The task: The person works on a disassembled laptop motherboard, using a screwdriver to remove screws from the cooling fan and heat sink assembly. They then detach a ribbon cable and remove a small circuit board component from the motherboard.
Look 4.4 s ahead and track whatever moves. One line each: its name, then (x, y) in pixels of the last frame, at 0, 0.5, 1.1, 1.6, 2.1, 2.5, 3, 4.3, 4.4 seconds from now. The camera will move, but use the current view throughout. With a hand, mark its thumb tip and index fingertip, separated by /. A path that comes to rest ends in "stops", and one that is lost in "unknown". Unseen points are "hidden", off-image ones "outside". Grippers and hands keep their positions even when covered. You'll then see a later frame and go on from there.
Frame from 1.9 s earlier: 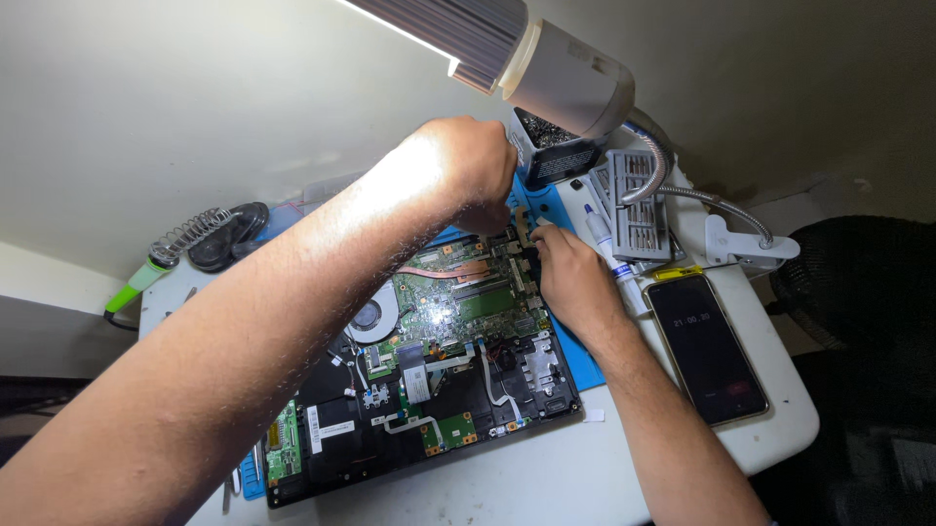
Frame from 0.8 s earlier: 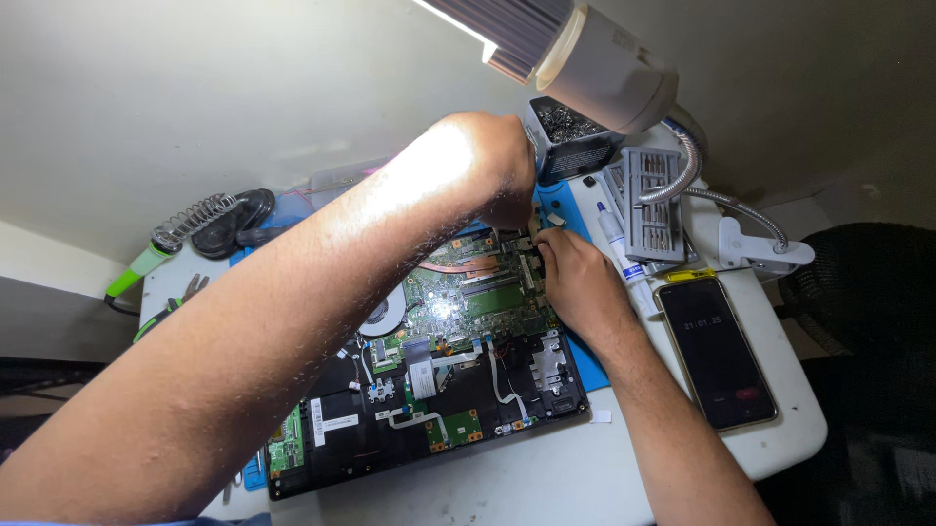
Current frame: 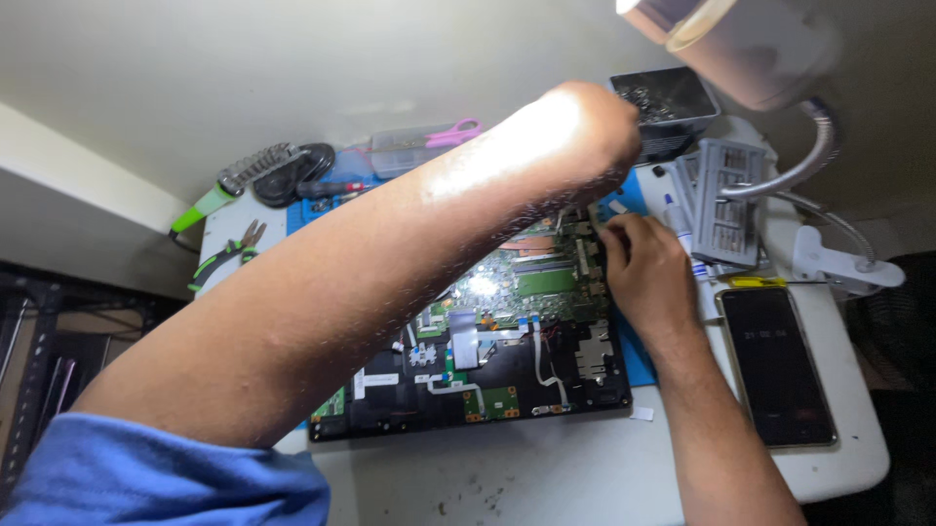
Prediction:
precision screwdriver with black handle and blue cap: hidden hidden hidden (468, 472) (444, 453) stops
left hand: (577, 198)/(584, 179) (620, 183)/(616, 176) (499, 245)/(474, 233) (434, 484)/(430, 474) (411, 419)/(404, 403) (351, 273)/(365, 261) (388, 309)/(398, 312) (389, 294)/(399, 291) (393, 297)/(401, 294)
right hand: (609, 232)/(612, 230) (597, 230)/(602, 230) (592, 247)/(590, 230) (534, 279)/(534, 266) (516, 307)/(523, 306) (517, 302)/(517, 297) stops

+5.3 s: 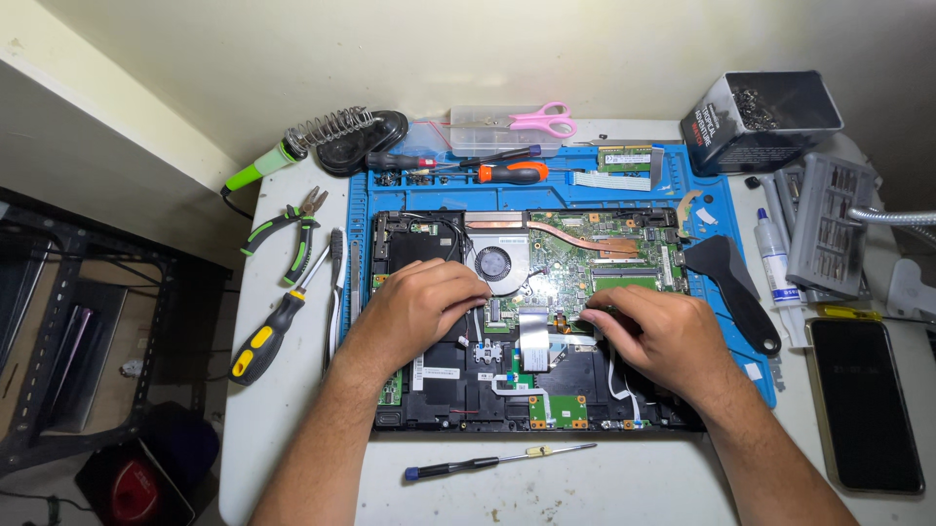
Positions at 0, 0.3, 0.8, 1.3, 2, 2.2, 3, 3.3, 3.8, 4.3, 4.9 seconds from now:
left hand: (481, 299)/(487, 299) (474, 297)/(484, 298) (466, 289)/(475, 291) (465, 293)/(475, 293) (425, 238)/(426, 234) (454, 275)/(464, 268) (448, 280)/(488, 281) (464, 285)/(477, 289) (430, 263)/(449, 261) (485, 322)/(479, 283) (456, 272)/(455, 268)
right hand: (591, 313)/(590, 306) (591, 312)/(589, 305) (593, 313)/(589, 306) (591, 311)/(587, 304) (592, 313)/(588, 306) (591, 314)/(588, 304) (591, 311)/(587, 302) (591, 311)/(587, 303) (604, 303)/(609, 300) (671, 258)/(675, 245) (664, 227)/(679, 245)

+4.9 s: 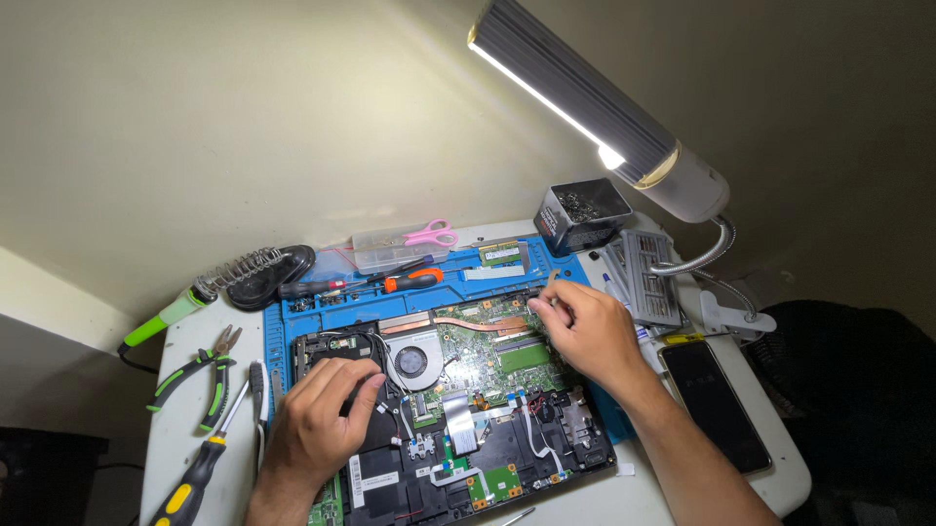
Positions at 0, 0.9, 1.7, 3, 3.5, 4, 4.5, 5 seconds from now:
precision screwdriver with black handle and blue cap: (516, 519) (516, 519) (516, 519) (516, 519) (453, 522) (384, 525) (406, 408) (403, 409)
small Wi-Fi card with white label: hidden hidden hidden (513, 304) (582, 315) (588, 316) (577, 323) (576, 325)
loose white flat ribbon cable: (494, 272) (484, 273) (509, 285) (521, 281) stops
left hand: (379, 378)/(377, 374) (379, 384)/(375, 383) (382, 385)/(374, 388) (379, 387)/(372, 396) unknown
right hand: (537, 305)/(551, 315) (506, 276)/(505, 273) (517, 276)/(526, 276) (514, 308)/(518, 287) (592, 314)/(596, 302) (601, 320)/(594, 315) (591, 323)/(581, 323) (591, 322)/(577, 323)

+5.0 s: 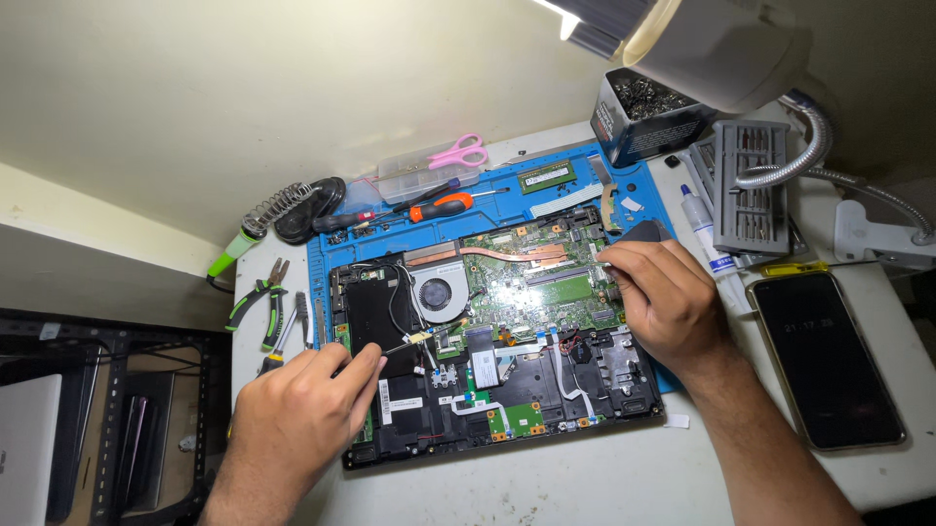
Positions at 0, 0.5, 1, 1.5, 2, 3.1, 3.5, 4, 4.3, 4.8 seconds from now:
small Wi-Fi card with white label: (600, 260) (599, 262) (592, 263) (584, 272) stops
left hand: (375, 362)/(370, 355) (374, 361)/(369, 358) (350, 353)/(375, 353) (414, 331)/(408, 368) (418, 293)/(410, 315) (434, 273)/(437, 298) (435, 270)/(438, 293) (445, 263)/(447, 291) (444, 267)/(441, 296) (438, 271)/(444, 300)
right hand: (620, 256)/(600, 258) (617, 256)/(599, 258) (617, 260)/(591, 260) (608, 269)/(582, 267) (582, 279)/(572, 270) stops

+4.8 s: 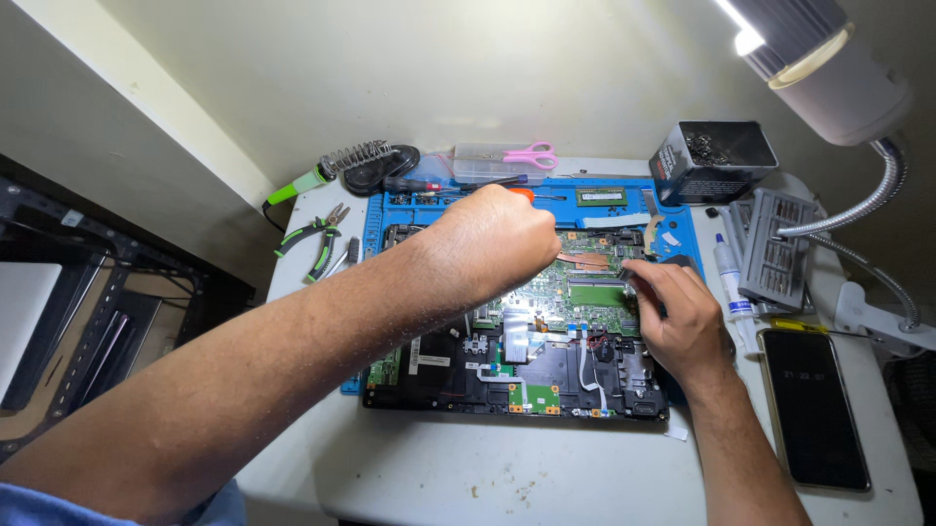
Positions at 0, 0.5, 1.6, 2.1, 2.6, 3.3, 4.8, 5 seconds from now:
precision screwdriver with black handle and blue cap: hidden (469, 271) (422, 329) (456, 420) (467, 461) (430, 355) (382, 261) (424, 315)
small Wi-Fi card with white label: (626, 275) (631, 278) (469, 370) (550, 325) (567, 316) (482, 382) (439, 293) (454, 342)
left hand: (514, 236)/(513, 263) (436, 248)/(420, 262) (465, 370)/(431, 374) (440, 437)/(420, 441) (448, 464)/(436, 460) (473, 395)/(456, 380) (429, 290)/(399, 299) (455, 353)/(424, 347)
right hand: (631, 277)/(622, 266) (638, 274)/(627, 259) (483, 377)/(498, 351) (558, 334)/(563, 307) (571, 318)/(579, 305) (496, 382)/(487, 372) (469, 348)/(474, 298) (497, 319)/(493, 296)

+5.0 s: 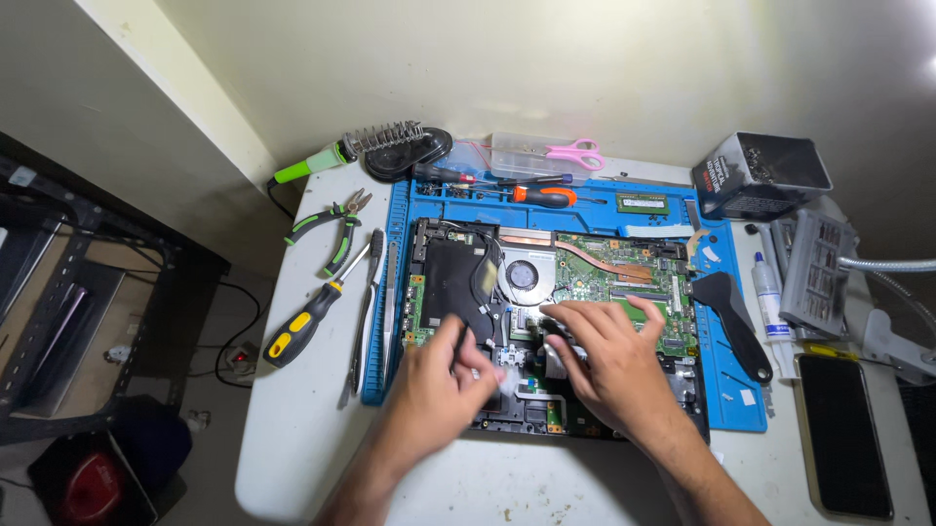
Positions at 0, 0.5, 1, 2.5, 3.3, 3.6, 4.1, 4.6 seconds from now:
precision screwdriver with black handle and blue cap: (465, 329) (529, 469) (555, 479) (542, 477) stops
small Wi-Fi card with white label: (495, 359) (530, 495) (539, 498) (530, 492) stops
left hand: (498, 373)/(467, 367) (535, 505)/(501, 482) (523, 479)/(544, 464) (504, 316)/(501, 312) (500, 309)/(500, 309) stops
right hand: (548, 340)/(543, 313) (669, 304)/(666, 302) (676, 313)/(672, 314) (571, 331)/(542, 311) (559, 336)/(536, 316) stops

